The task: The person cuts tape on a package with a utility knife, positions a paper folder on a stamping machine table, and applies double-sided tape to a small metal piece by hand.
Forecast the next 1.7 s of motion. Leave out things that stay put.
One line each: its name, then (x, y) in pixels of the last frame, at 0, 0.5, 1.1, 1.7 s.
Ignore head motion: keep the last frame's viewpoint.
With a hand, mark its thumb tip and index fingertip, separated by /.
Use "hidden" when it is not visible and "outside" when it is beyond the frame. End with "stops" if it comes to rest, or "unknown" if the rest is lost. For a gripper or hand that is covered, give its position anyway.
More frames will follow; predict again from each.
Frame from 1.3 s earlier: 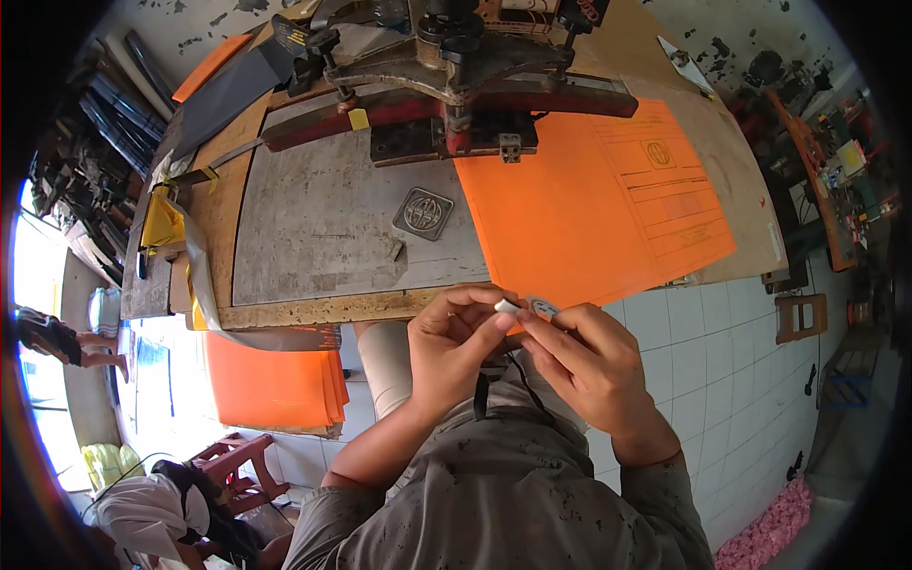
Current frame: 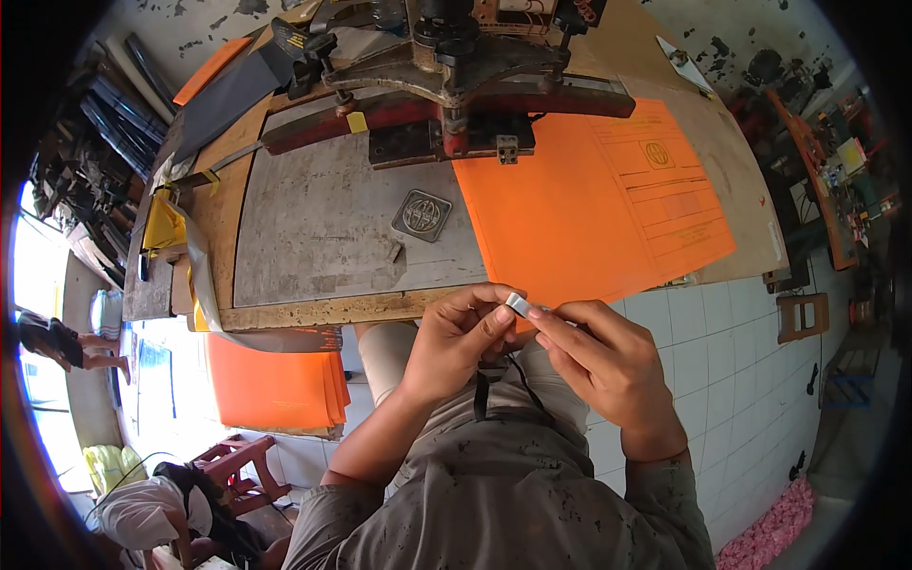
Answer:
white double-sided tape roll: (547, 311) (558, 293) (562, 255) (552, 297)
left hand: (506, 312)/(517, 298) (519, 327)/(513, 298) (498, 403)/(511, 395) (374, 260)/(367, 231)
right hand: (552, 343)/(541, 310) (548, 327)/(546, 304) (571, 280)/(575, 270) (560, 305)/(563, 282)

